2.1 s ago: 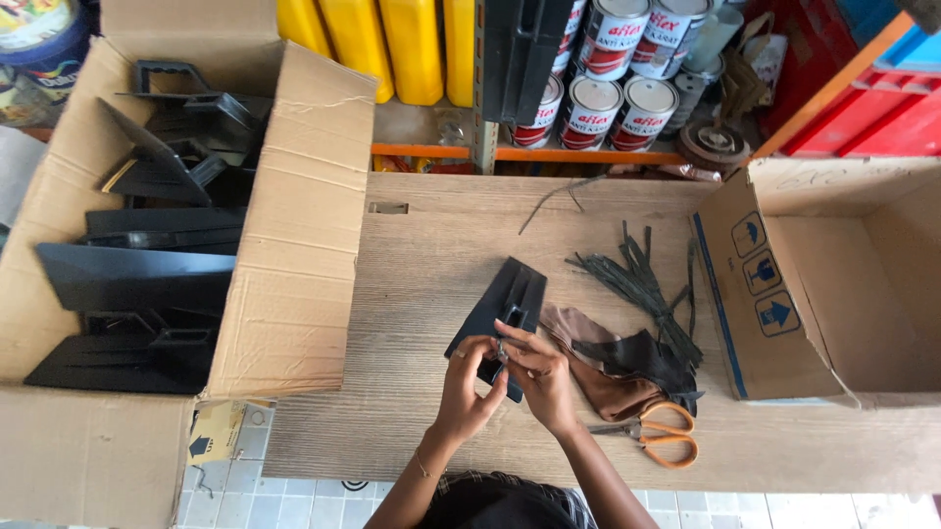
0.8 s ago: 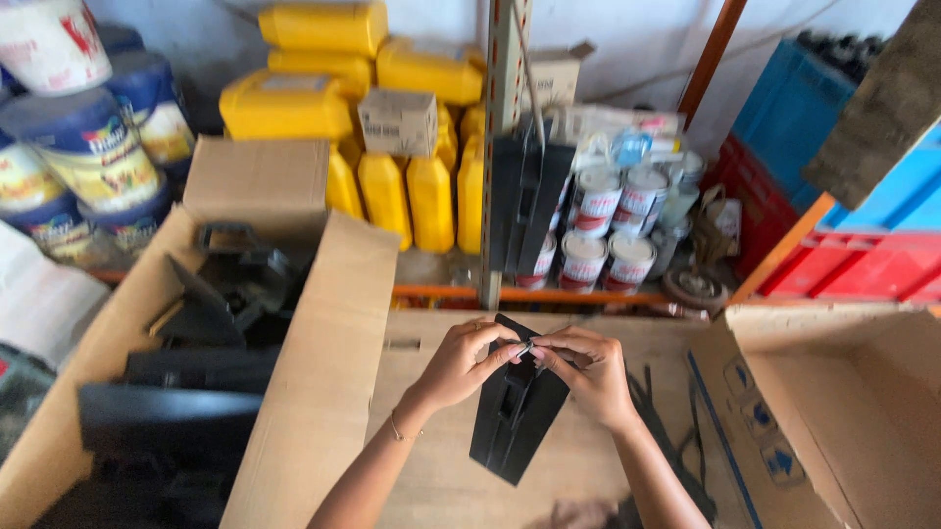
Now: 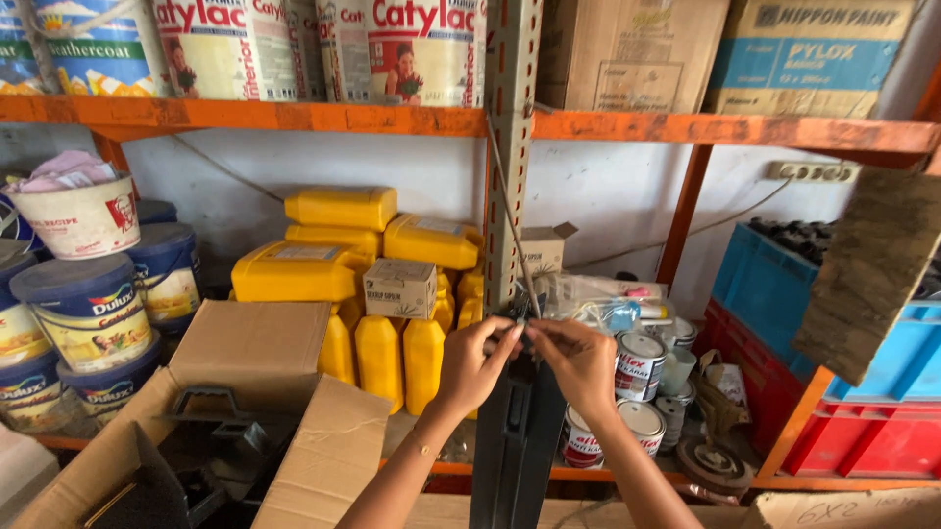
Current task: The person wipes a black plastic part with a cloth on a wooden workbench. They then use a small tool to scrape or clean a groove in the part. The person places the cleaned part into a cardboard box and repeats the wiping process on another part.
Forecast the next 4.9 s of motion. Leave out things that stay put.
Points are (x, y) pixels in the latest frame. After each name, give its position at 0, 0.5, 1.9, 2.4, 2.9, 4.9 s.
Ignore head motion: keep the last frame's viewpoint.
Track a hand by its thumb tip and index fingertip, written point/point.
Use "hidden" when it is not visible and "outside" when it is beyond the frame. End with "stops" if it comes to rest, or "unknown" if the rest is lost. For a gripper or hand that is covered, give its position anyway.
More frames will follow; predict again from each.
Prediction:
black plastic trowel: (515, 426) (474, 425) (467, 409) (479, 431) (456, 393) (527, 413)
left hand: (518, 328)/(520, 333) (512, 287)/(510, 292) (508, 307)/(489, 296) (513, 357)/(502, 332) (523, 391)/(514, 359) unknown
right hand: (531, 333)/(533, 319) (522, 295)/(528, 288) (528, 249)/(547, 243) (560, 313)/(582, 298) (546, 318)/(564, 304) outside

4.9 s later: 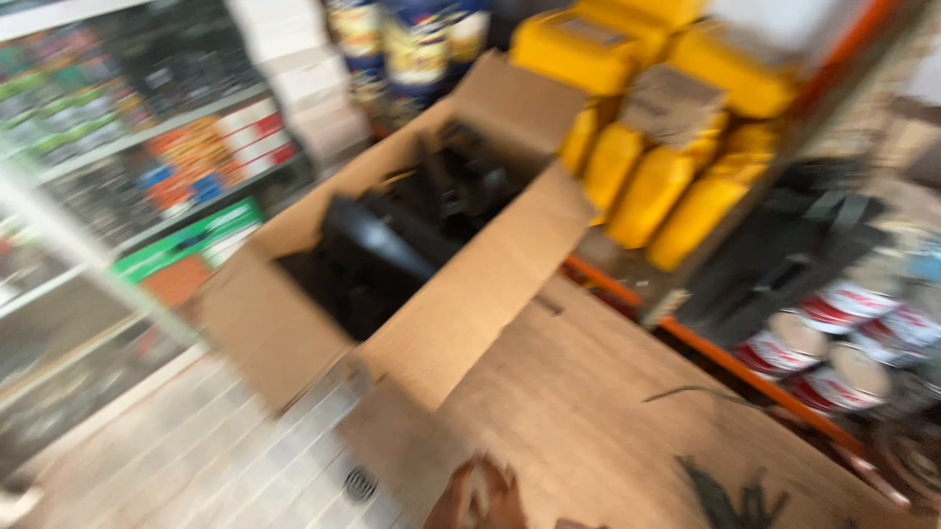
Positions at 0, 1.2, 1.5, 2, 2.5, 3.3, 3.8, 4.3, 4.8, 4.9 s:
black plastic trowel: (331, 291) (322, 290) (324, 292) (301, 260) (429, 291) (598, 507) (597, 492) (606, 492) (606, 497) (609, 500)
right hand: (489, 463)/(494, 430) (353, 319)/(352, 282) (362, 307)/(352, 280) (332, 279)/(324, 245) (428, 366)/(434, 314) outside/(589, 518) outside outside outside outside

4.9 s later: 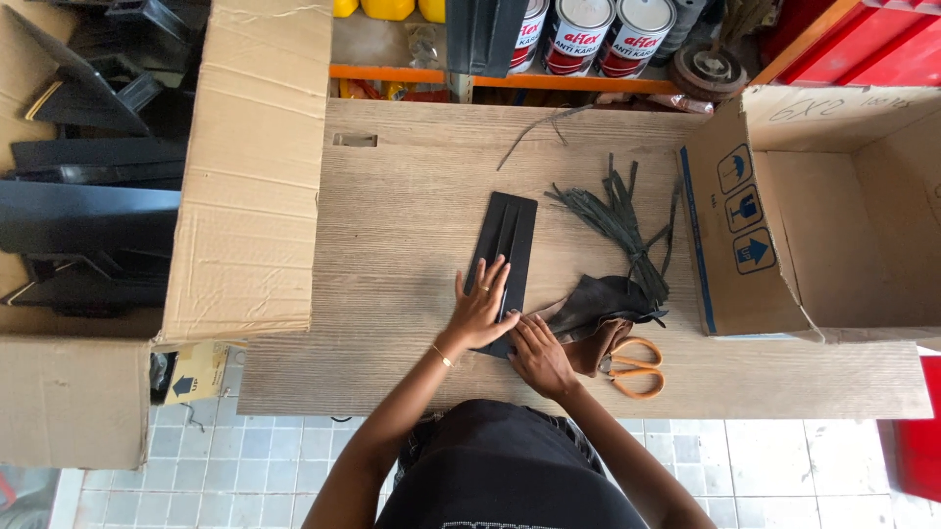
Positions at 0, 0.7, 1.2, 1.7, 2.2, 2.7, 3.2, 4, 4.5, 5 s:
black plastic trowel: (500, 272) (498, 272) (493, 271) (497, 267) (497, 272) (494, 269) (502, 245) stops
brown and black cloth: (595, 314) (589, 289) (582, 273) (599, 330) (590, 300) (583, 268) (606, 315) stops
left hand: (512, 321)/(510, 268) (508, 303)/(518, 278) (511, 301)/(514, 280) (514, 299)/(515, 281) (511, 304)/(515, 282) (513, 297)/(513, 278) (515, 277)/(518, 258) stops
right hand: (506, 353)/(507, 326) (517, 268)/(520, 235) (516, 242)/(521, 212) (507, 354)/(504, 325) (519, 264)/(516, 233) (520, 227)/(524, 198) (518, 316)/(508, 288) (536, 304)/(519, 277) (533, 334)/(514, 318) (525, 322)/(510, 300)

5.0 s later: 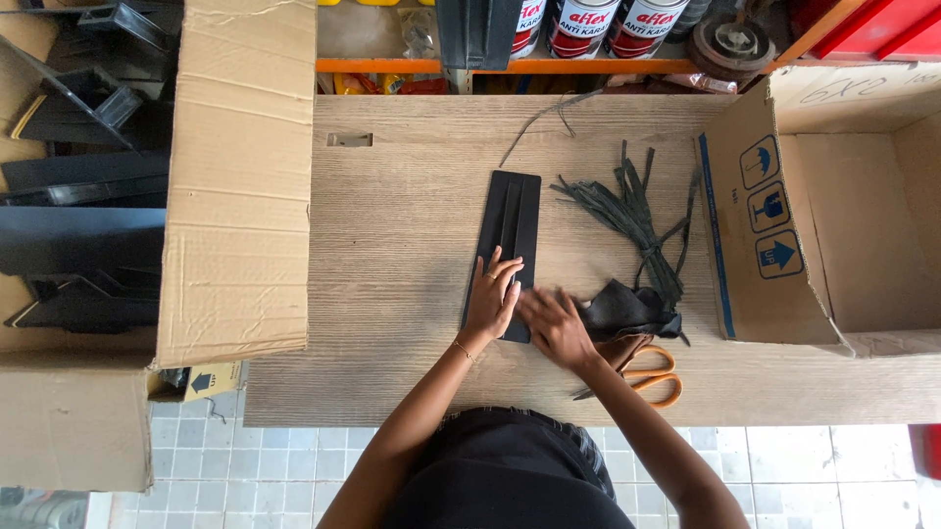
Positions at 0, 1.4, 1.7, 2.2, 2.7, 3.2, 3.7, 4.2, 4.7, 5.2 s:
brown and black cloth: (620, 323) (604, 289) (592, 272) (592, 264) (609, 291) (593, 271) (578, 244) (609, 287) (612, 306) (607, 316)
right hand: (531, 329)/(515, 306) (524, 258)/(520, 227) (525, 223)/(524, 191) (521, 221)/(519, 195) (521, 294)/(515, 268) (522, 238)/(515, 209) (518, 191)/(517, 163) (516, 295)/(509, 264) (519, 318)/(517, 284) (511, 355)/(507, 318)

